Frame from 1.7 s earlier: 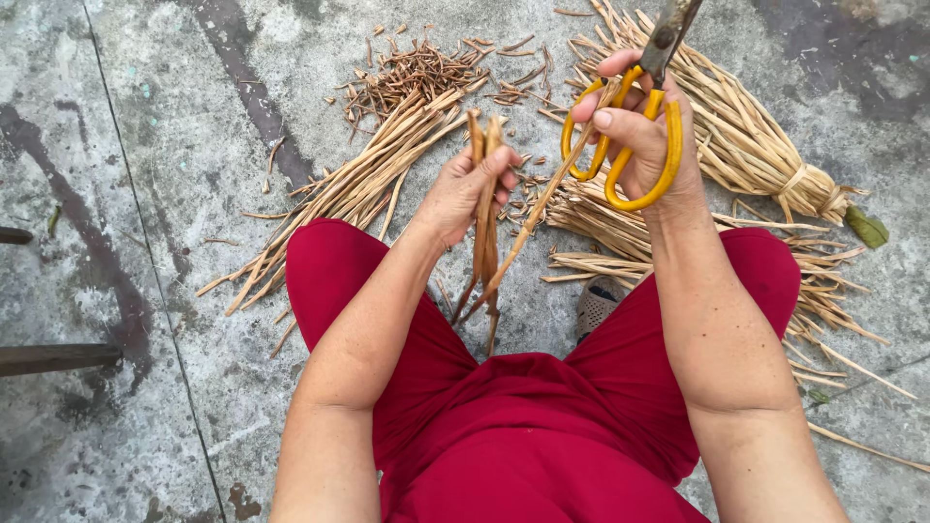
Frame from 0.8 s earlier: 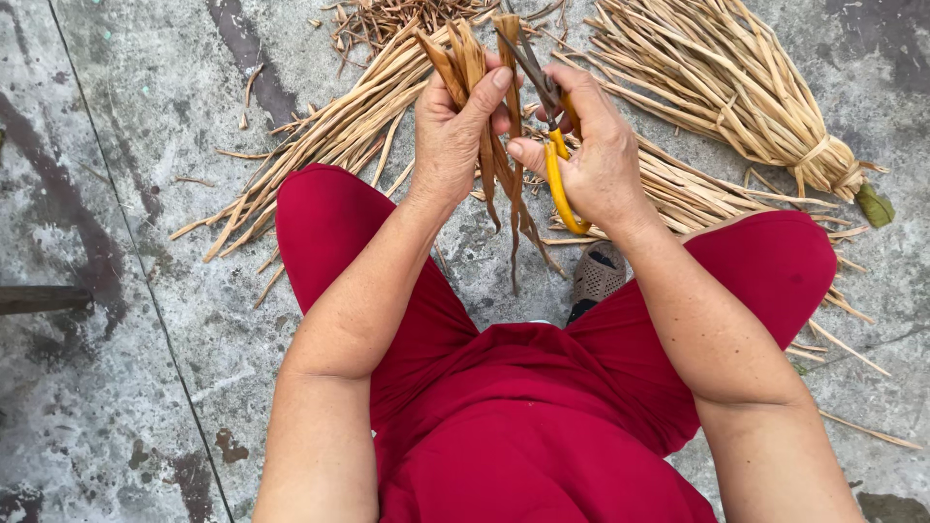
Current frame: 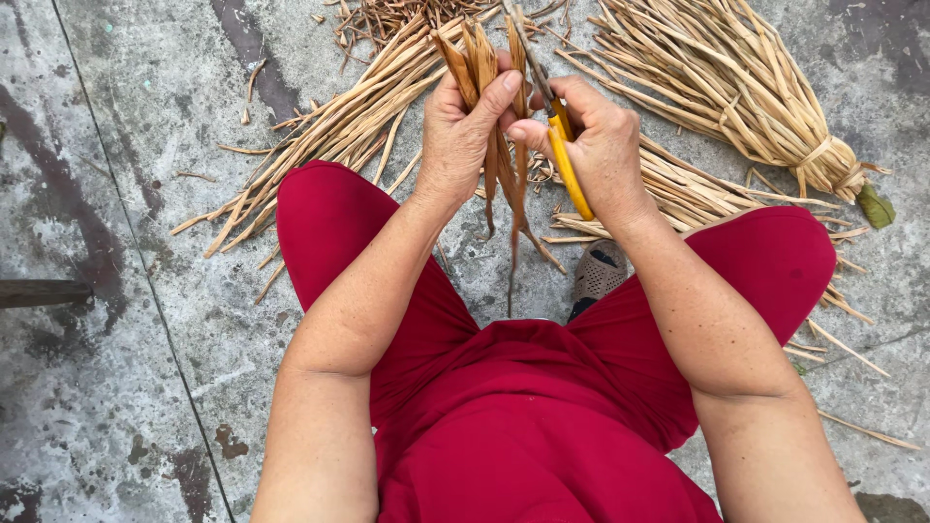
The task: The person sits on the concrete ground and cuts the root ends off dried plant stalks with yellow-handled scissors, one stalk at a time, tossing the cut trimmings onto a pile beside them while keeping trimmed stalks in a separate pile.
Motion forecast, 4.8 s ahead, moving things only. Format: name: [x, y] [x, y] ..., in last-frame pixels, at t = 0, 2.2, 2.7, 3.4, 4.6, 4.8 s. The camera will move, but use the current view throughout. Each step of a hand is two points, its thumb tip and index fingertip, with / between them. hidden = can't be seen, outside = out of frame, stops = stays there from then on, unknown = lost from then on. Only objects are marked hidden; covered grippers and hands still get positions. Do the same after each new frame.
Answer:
yellow-handled scissors: [555, 119] [751, 173] [659, 180] [693, 199] [610, 38] [621, 26]
small bunch of dried stalks: [494, 131] [716, 155] hidden hidden hidden hidden
small bunch of dried stalks: hidden hidden hidden [355, 138] [439, 14] [565, 62]
left hand: [505, 79]/[507, 62] [483, 116]/[477, 94] [321, 91]/[311, 77] [384, 150]/[375, 126] [452, 50]/[437, 34] [556, 131]/[536, 107]
right hand: [514, 127]/[541, 93] [710, 163]/[717, 148] [650, 196]/[661, 168] [688, 217]/[680, 164] [597, 46]/[595, 23] [595, 23]/[598, 1]

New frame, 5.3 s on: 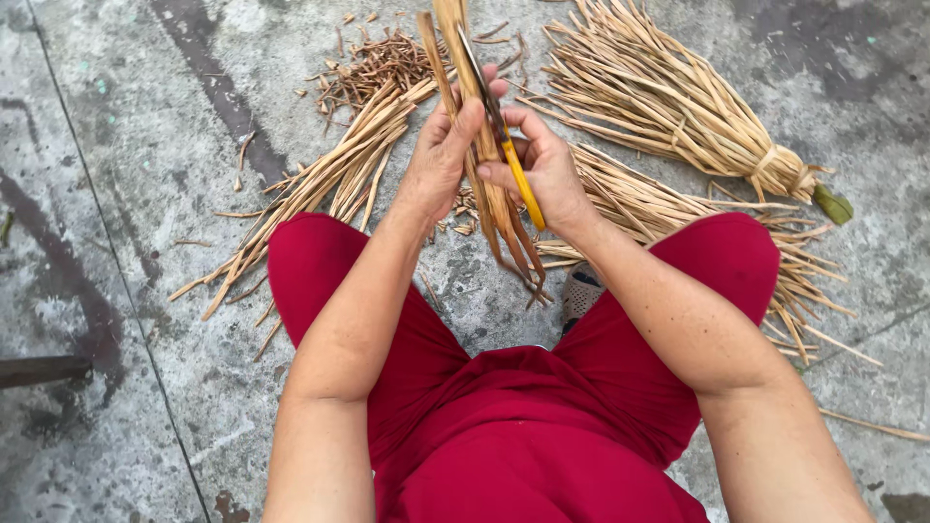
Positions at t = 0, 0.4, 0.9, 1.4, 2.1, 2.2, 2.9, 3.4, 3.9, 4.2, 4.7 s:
yellow-handled scissors: [503, 138] [509, 163] [489, 188] [517, 164] [569, 113] [565, 114] [527, 124] [528, 127] [518, 126] [516, 130] [509, 149]
small bunch of dried stalks: [480, 145] [447, 134] [411, 132] [422, 147] [497, 182] [497, 182] [444, 160] stops
left hand: [467, 102]/[492, 78] [414, 71]/[437, 72] [415, 70]/[408, 53] [403, 84]/[409, 68] [522, 153]/[523, 145] [520, 152]/[522, 145] [442, 106]/[440, 100] [433, 104]/[433, 98] [434, 105]/[433, 98] [433, 106]/[432, 100] [440, 109]/[440, 101]
right hand: [482, 166]/[492, 119] [490, 178]/[500, 141] [482, 196]/[488, 158] [488, 191]/[508, 134] [526, 125]/[555, 80] [523, 127]/[551, 83] [502, 159]/[531, 94] [497, 162]/[529, 96] [496, 168]/[524, 97] [493, 174]/[517, 95] [486, 194]/[511, 112]

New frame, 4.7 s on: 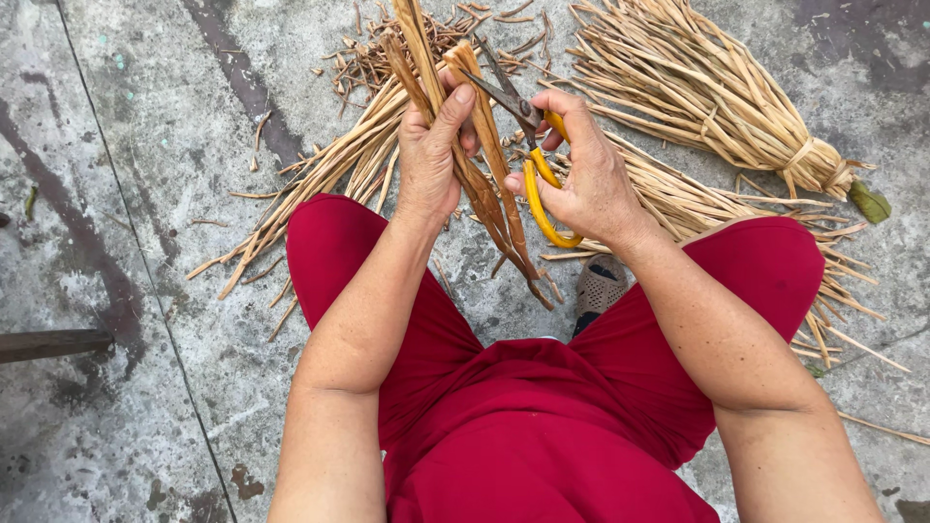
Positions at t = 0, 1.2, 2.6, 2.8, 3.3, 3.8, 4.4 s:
yellow-handled scissors: [535, 137] [530, 142] [581, 80] [575, 88] [550, 96] [534, 142] [527, 153]
small bunch of dried stalks: [465, 151] [480, 160] [505, 180] [493, 168] [490, 173] [460, 158] [465, 163]
left hand: [463, 93]/[463, 85] [485, 105]/[483, 104] [510, 132]/[533, 139] [485, 110]/[500, 121] [513, 126]/[510, 112] [460, 99]/[461, 89] [473, 106]/[471, 109]
right hand: [508, 184]/[538, 98] [499, 171]/[532, 113] [546, 114]/[559, 51] [544, 125]/[555, 62] [519, 128]/[538, 64] [500, 181]/[523, 100] [490, 188]/[516, 121]

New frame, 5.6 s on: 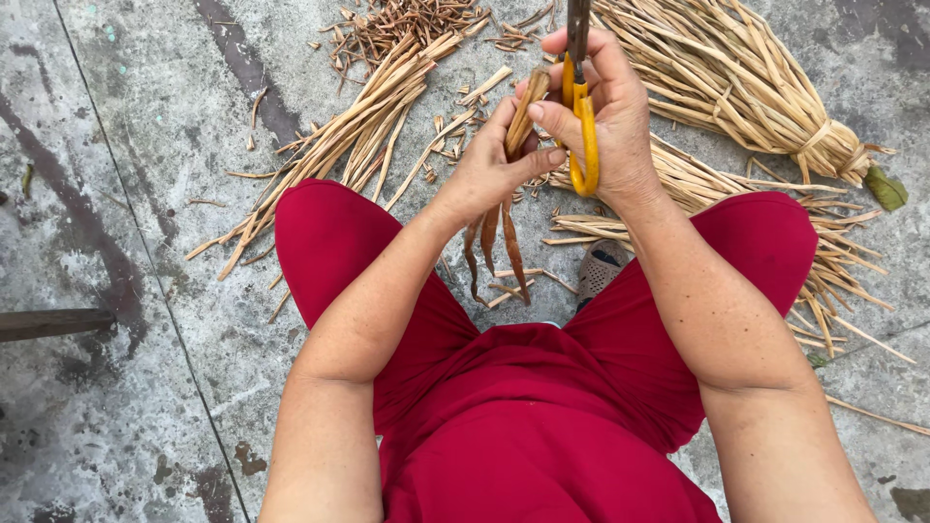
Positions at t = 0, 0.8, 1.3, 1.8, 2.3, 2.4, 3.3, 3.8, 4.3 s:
yellow-handled scissors: [578, 87] [581, 64] [577, 79] [547, 93] [526, 117] [525, 117] [537, 99] [540, 91] [529, 107]
small bunch of dried stalks: [509, 167] [506, 166] [506, 166] [473, 135] [472, 139] [472, 139] [473, 140] [497, 142] [491, 143]
left hand: [560, 150]/[538, 85] [524, 120]/[531, 106] [528, 120]/[533, 113] [472, 75]/[470, 69] [468, 73]/[469, 71] [467, 73]/[468, 72] [463, 69]/[467, 72] [481, 79]/[502, 54] [467, 72]/[500, 35]
right hand: [532, 107]/[558, 48] [541, 103]/[548, 44] [537, 101]/[553, 41] [509, 138]/[543, 49] [493, 164]/[521, 80] [489, 165]/[517, 83] [502, 132]/[521, 77] [501, 134]/[526, 69] [498, 139]/[513, 91]

